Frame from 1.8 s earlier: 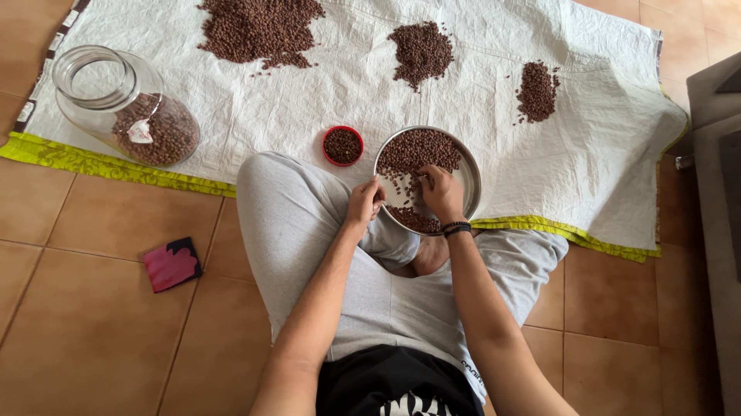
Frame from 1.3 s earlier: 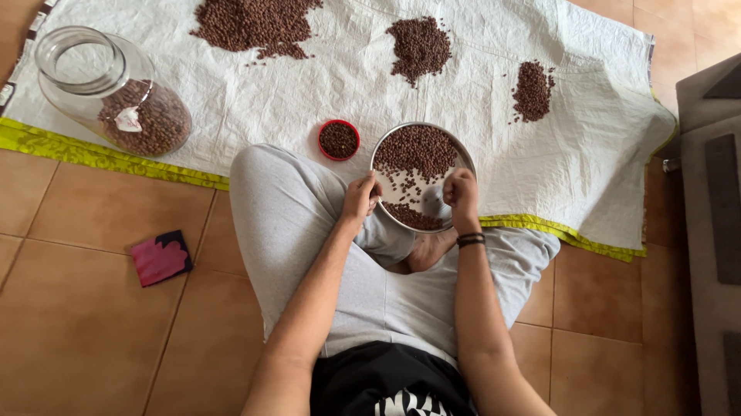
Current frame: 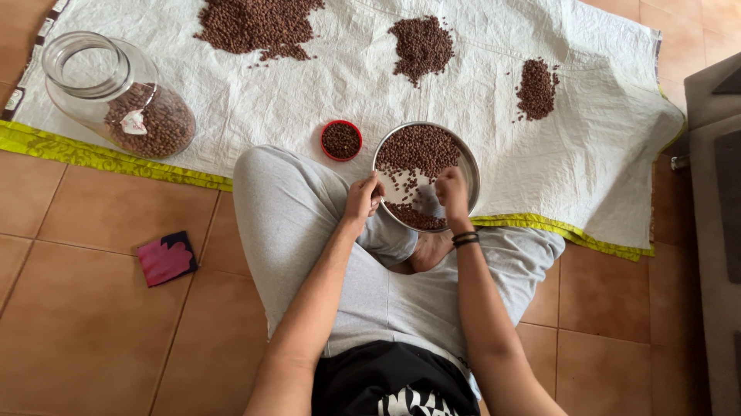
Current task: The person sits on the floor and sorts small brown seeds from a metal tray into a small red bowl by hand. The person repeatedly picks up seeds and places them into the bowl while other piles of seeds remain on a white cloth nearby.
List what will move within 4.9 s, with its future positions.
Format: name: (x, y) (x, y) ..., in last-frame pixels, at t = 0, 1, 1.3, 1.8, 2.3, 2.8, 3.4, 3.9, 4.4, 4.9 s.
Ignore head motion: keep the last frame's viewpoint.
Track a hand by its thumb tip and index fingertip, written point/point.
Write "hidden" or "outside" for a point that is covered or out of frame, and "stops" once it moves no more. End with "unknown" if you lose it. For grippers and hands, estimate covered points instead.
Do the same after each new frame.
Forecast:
left hand: (374, 172)/(382, 193) (367, 168)/(383, 172) (364, 179)/(377, 170) (373, 181)/(386, 189) (364, 168)/(375, 187) stops
right hand: (440, 178)/(437, 176) (438, 198)/(441, 194) (441, 195)/(442, 194) (434, 187)/(435, 184) (427, 190)/(417, 175) (416, 189)/(405, 179) (400, 194)/(386, 182) (406, 176)/(401, 166) (400, 177)/(399, 170) (401, 177)/(401, 172)

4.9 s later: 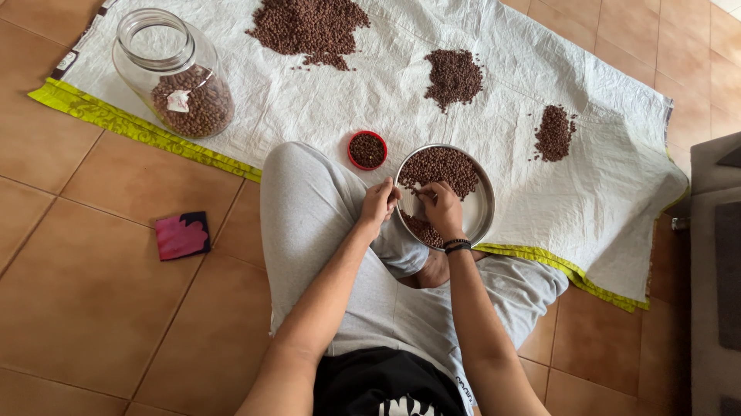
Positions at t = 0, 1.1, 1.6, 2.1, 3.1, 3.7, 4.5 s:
right hand: (422, 195)/(423, 190) (425, 196)/(427, 192) (432, 193)/(435, 191) (426, 195)/(426, 191) (444, 188)/(441, 184) (414, 192)/(414, 186) (414, 190)/(408, 175)

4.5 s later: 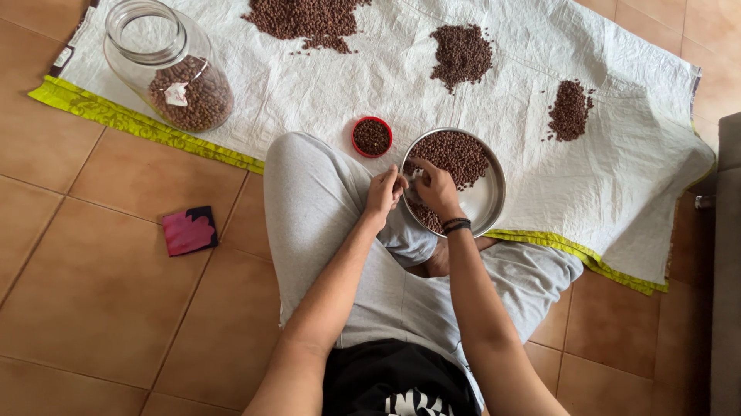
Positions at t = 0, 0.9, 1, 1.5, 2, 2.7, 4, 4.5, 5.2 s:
right hand: (420, 178)/(413, 162) (408, 185)/(407, 177) (407, 185)/(407, 177) (429, 171)/(428, 166) (407, 173)/(409, 169) (415, 184)/(413, 177) (430, 180)/(427, 177) (424, 188)/(423, 181) (423, 196)/(423, 192)

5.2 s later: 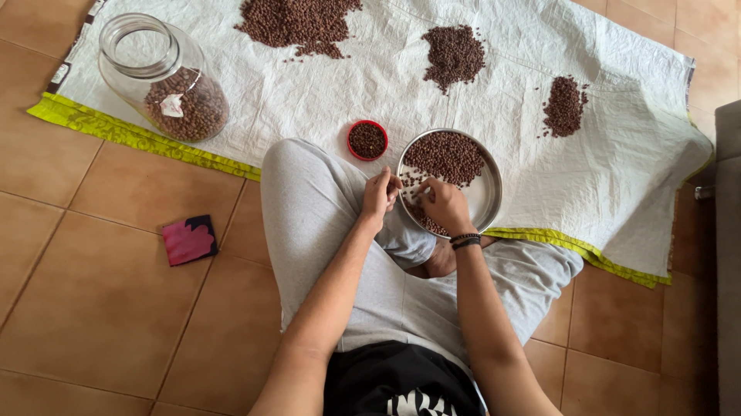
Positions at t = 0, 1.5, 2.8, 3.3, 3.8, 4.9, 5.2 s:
round metal tray of seeds: (449, 184) (449, 184) (449, 184) (449, 184) (454, 163) (452, 176) (452, 177)
left hand: (386, 167)/(398, 187) (398, 119)/(401, 143) (379, 101)/(391, 118) (406, 103)/(398, 100) (416, 149)/(412, 130) (413, 167)/(407, 145) (415, 167)/(409, 145)
right hand: (421, 194)/(421, 189) (499, 165)/(498, 160) (494, 191)/(496, 187) (504, 187)/(502, 181) (469, 171)/(474, 150) (451, 184)/(451, 181) (458, 186)/(459, 183)

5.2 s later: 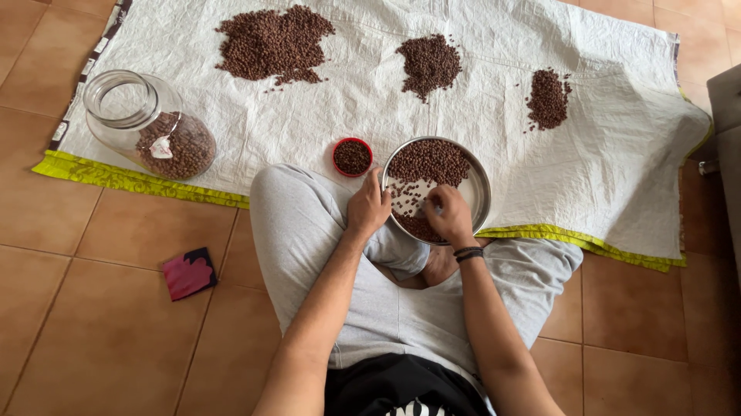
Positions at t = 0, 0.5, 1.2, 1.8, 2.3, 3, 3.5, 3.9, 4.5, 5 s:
right hand: (431, 201)/(432, 198) (413, 193)/(416, 188) (473, 194)/(472, 195) (433, 203)/(437, 198) (480, 190)/(478, 190) (471, 192)/(468, 189) (449, 200)/(450, 197) (477, 190)/(471, 186) (469, 196)/(461, 187) (480, 196)/(473, 189)

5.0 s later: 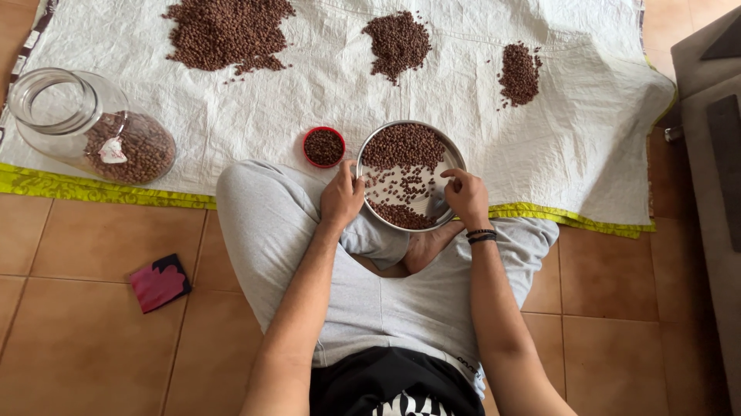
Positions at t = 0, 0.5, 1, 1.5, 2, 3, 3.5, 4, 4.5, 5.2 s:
round metal tray of seeds: (411, 176) (411, 177) (412, 177) (412, 176) (413, 177) (413, 173) (416, 173) (414, 173) (417, 173) (434, 156)
left hand: (362, 177)/(353, 163) (362, 178)/(353, 164) (363, 179)/(355, 166) (363, 178)/(355, 164) (365, 177)/(356, 164) (365, 175)/(356, 161) (365, 174)/(357, 160) (363, 172)/(357, 157) (365, 171)/(358, 156) (405, 140)/(398, 136)
right hand: (450, 183)/(444, 176) (430, 187)/(429, 183) (421, 184)/(421, 179) (449, 177)/(444, 175) (429, 188)/(427, 183) (446, 178)/(443, 176) (425, 186)/(426, 183) (452, 182)/(450, 182) (443, 203)/(448, 204) (477, 168)/(477, 170)

